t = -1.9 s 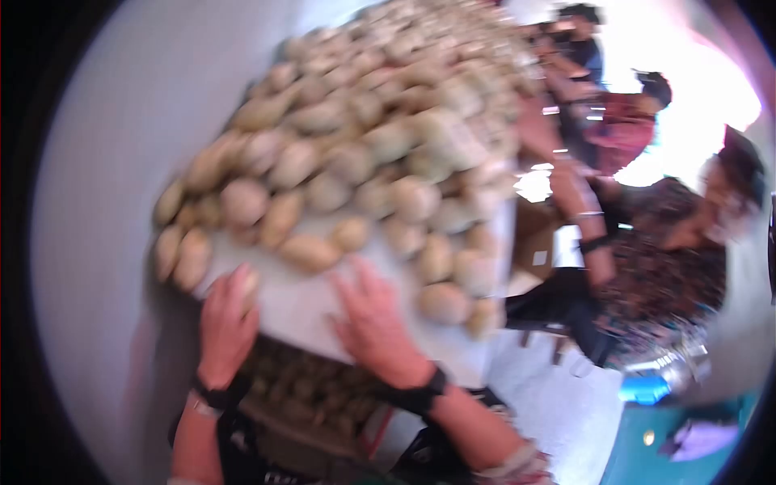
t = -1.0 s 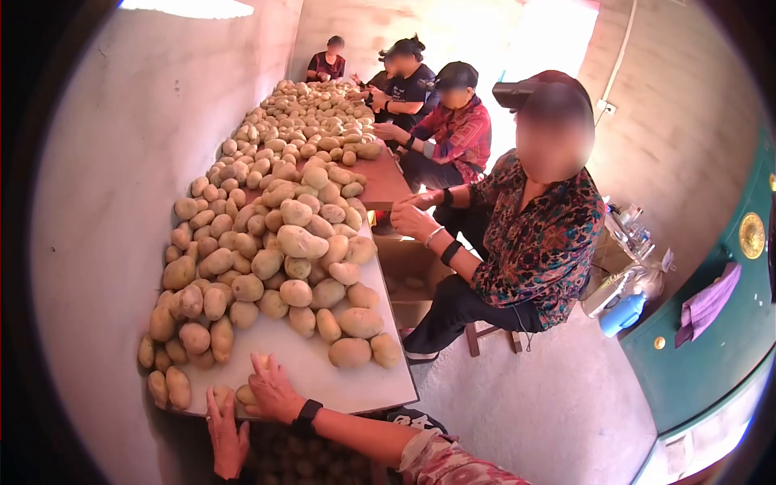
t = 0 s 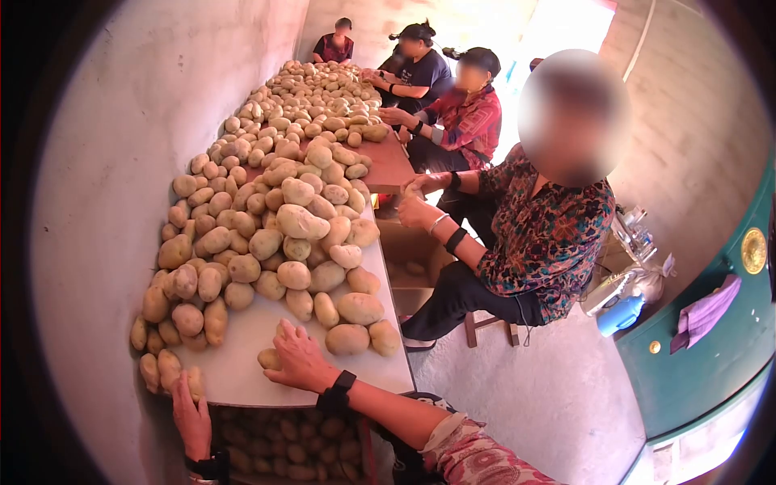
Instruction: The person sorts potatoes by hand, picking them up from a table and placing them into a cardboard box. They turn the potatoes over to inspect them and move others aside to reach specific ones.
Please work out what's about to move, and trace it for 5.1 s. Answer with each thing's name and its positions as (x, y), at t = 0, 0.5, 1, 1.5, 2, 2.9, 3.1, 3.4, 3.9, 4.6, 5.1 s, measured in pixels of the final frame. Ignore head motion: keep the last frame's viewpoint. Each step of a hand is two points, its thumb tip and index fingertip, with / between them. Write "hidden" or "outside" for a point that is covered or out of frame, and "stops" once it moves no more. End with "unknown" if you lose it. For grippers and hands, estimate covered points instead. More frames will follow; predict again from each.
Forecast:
oval tan potato: (272, 360) (271, 361) (271, 359) (263, 361) (259, 365) (253, 394) (252, 394) (251, 393) (239, 403) (232, 408) (262, 435)
small round potato: (285, 331) (282, 333) (282, 332) (276, 334) (276, 337) hidden hidden hidden (275, 389) hidden hidden
left hand: (200, 402)/(183, 372) (205, 400)/(185, 368) (202, 403)/(185, 372) (195, 392)/(177, 368) (202, 395)/(177, 361) (261, 405)/(242, 365) (260, 407)/(241, 367) (260, 408)/(243, 369) (247, 418)/(230, 382) (238, 423)/(223, 391) (266, 452)/(259, 418)
right hand: (272, 370)/(282, 346) (279, 380)/(273, 347) (283, 381)/(270, 344) (269, 380)/(262, 341) (266, 362)/(265, 344) (268, 392)/(252, 370) (269, 391)/(251, 367) (269, 391)/(252, 369) (279, 400)/(258, 381) (272, 422)/(264, 416) (276, 366)/(273, 361)

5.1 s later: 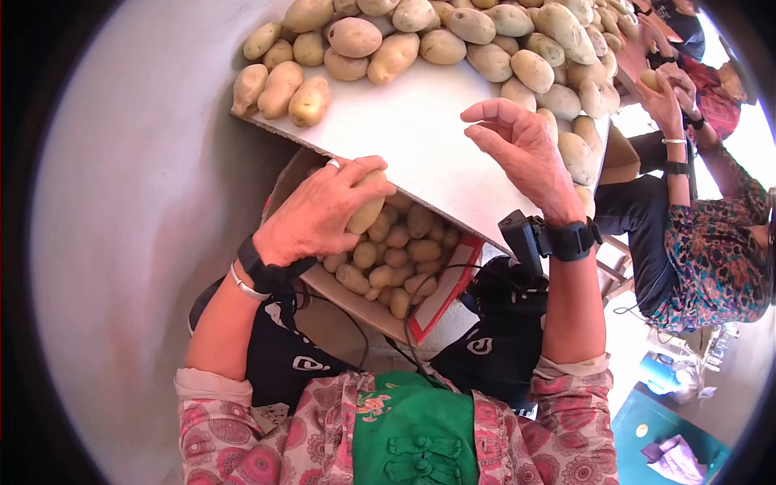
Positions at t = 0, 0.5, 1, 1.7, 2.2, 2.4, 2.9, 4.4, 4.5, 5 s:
brownish oblong potato: hidden hidden (435, 26) (375, 7) (427, 85) (409, 124) (407, 115) (238, 116) (254, 130) hidden
left hand: (359, 230)/(389, 181) (321, 177)/(326, 141) (305, 178)/(309, 134) (295, 167)/(294, 123) (325, 165)/(333, 102) (329, 166)/(339, 105) (342, 145)/(347, 109) (252, 122)/(227, 80) (262, 144)/(249, 100) (274, 142)/(267, 95)
right hand: (476, 129)/(470, 121) (521, 108)/(517, 97) (440, 89)/(456, 60) (369, 17)/(399, 19) (414, 112)/(440, 94) (409, 153)/(432, 112) (439, 108)/(453, 90) (410, 240)/(394, 225) (406, 220)/(393, 204) (410, 185)/(404, 165)

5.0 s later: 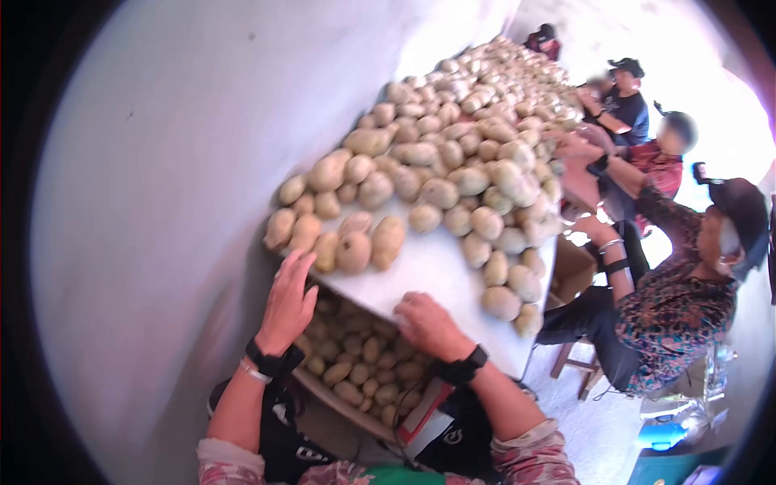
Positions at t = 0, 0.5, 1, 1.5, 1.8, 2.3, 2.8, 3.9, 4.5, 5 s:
round pinkish potato with dark spot: (354, 251) (354, 251) (354, 251) (354, 248) (359, 261) (405, 298) (408, 297) (401, 282) (331, 315) hidden
long yellow potato: (387, 241) (387, 241) (387, 241) (383, 230) (386, 241) (429, 277) (427, 275) (421, 292) (431, 273) (425, 275)
left hand: (313, 290)/(311, 256) (329, 315)/(329, 279) (331, 317)/(331, 285) (323, 316)/(320, 288) (321, 318)/(324, 274) (398, 338)/(404, 288) (403, 322)/(409, 279) (398, 306)/(400, 264) (328, 330)/(327, 301) (321, 277)/(319, 250)
right hand: (405, 326)/(401, 312) (405, 322)/(403, 314) (391, 289)/(397, 265) (338, 265)/(368, 232) (350, 276)/(375, 246) (393, 309)/(413, 282) (400, 308)/(412, 279) (436, 293)/(428, 272) (437, 290)/(446, 265) (423, 290)/(434, 265)

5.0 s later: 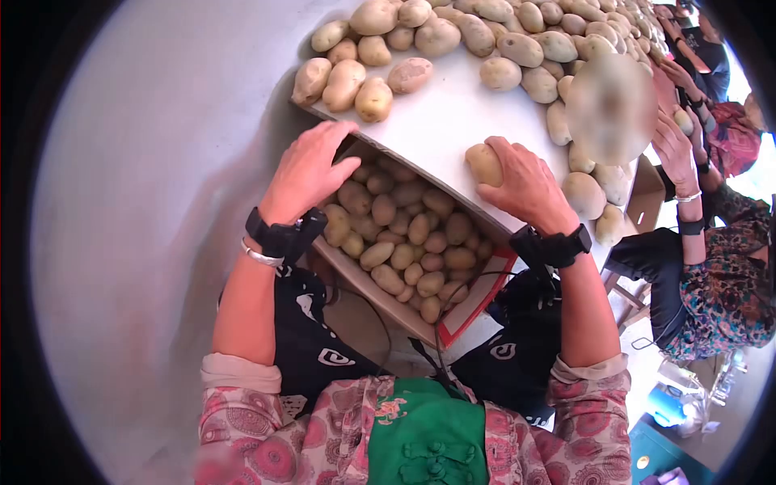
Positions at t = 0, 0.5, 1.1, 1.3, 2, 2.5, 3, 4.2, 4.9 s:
large oval pinkish potato: (583, 195) (583, 195) (583, 195) (583, 195) (583, 195) (560, 189) hidden hidden hidden
knobbly yellow potato: (610, 226) (610, 226) (610, 226) (610, 226) (602, 231) (541, 197) (455, 159) (464, 162) (464, 162)
large pale potato: (612, 182) (612, 182) (612, 182) (612, 182) (604, 178) (588, 171) (505, 124) (463, 108) (463, 108)
slim yellow potato: (581, 165) (581, 165) (581, 165) (581, 165) (581, 165) (566, 147) (458, 107) (419, 107) (419, 107)
round tan potato: (622, 169) (622, 169) (622, 169) (622, 169) (622, 169) (622, 169) (622, 169) (611, 162) (565, 177)
left hand: (354, 164)/(352, 131) (355, 165)/(355, 134) (360, 190)/(366, 150) (360, 187)/(368, 148) (359, 190)/(367, 151) (362, 188)/(371, 148) (427, 225)/(460, 150) (414, 224)/(445, 160) (424, 211)/(448, 153)
right hand: (480, 184)/(497, 154) (430, 222)/(433, 190) (449, 211)/(455, 192) (473, 178)/(483, 160) (603, 188)/(626, 178) (566, 182)/(607, 163) (466, 141)/(525, 110) (596, 165)/(620, 158) (561, 194)/(576, 155)

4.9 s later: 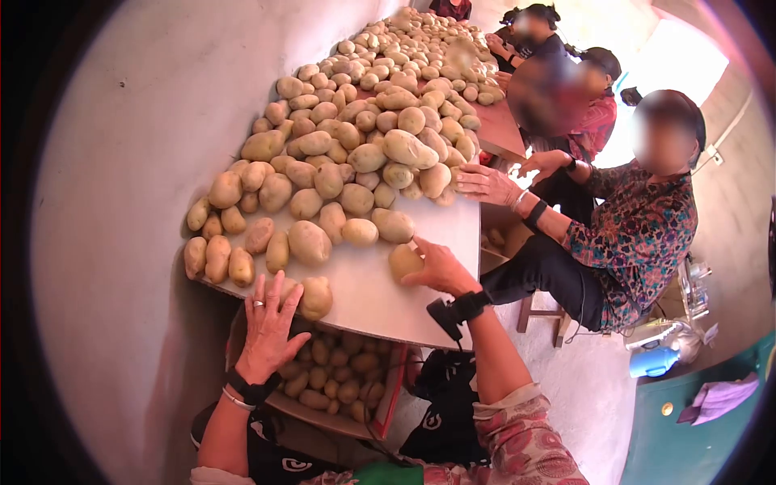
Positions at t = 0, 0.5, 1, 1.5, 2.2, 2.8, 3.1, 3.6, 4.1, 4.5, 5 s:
round tan potato: (406, 263) (380, 282) (375, 273) (344, 248) (384, 279) (384, 279) (384, 279) (384, 279) (384, 279) (384, 279) (374, 280)
left hand: (302, 338)/(299, 288) (307, 325)/(302, 282) (309, 313)/(296, 267) (235, 285)/(218, 258) (218, 284)/(220, 278) (244, 294)/(247, 286) (245, 295)/(245, 287) (262, 312)/(252, 279) (267, 308)/(259, 276) (268, 308)/(260, 276) (258, 300)/(249, 284)
right hand: (407, 279)/(411, 240) (382, 301)/(378, 259) (357, 285)/(366, 241) (335, 263)/(340, 227) (309, 347)/(295, 313) (360, 285)/(360, 270) (353, 288)/(355, 269) (491, 173)/(540, 126) (488, 197)/(517, 120) (462, 197)/(481, 129) (382, 294)/(391, 274)

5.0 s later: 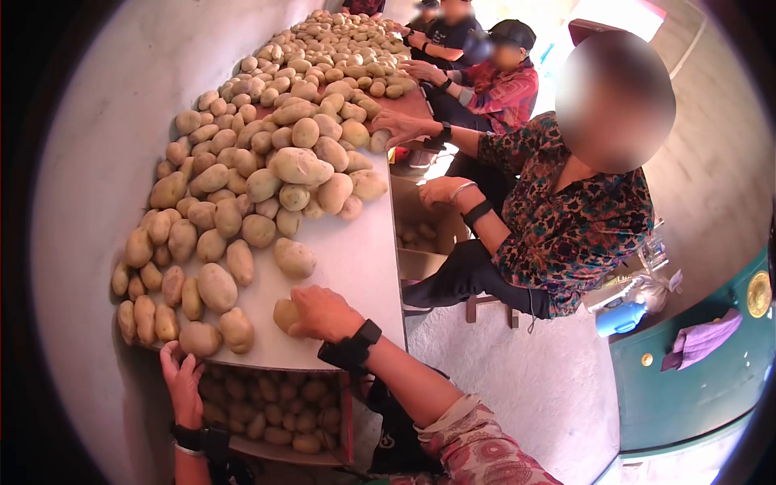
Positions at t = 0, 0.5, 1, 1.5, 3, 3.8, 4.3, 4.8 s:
round tan potato: (289, 315) (267, 356) hidden hidden hidden hidden hidden hidden
greenish tapered potato: (293, 257) (293, 257) (293, 257) (287, 259) (270, 305) (271, 295) (274, 306) (276, 338)
left hand: (188, 356)/(178, 341) (188, 357)/(179, 338) (187, 359)/(179, 339) (186, 364)/(178, 339) (189, 370)/(178, 344) (180, 368)/(177, 347) (146, 362)/(147, 348) (144, 360)/(144, 349)
right hand: (295, 330)/(302, 307) (282, 375)/(270, 347) (253, 326)/(241, 299) (298, 281)/(297, 244) (278, 323)/(272, 290) (278, 314)/(273, 275) (272, 323)/(283, 294) (284, 357)/(287, 328)

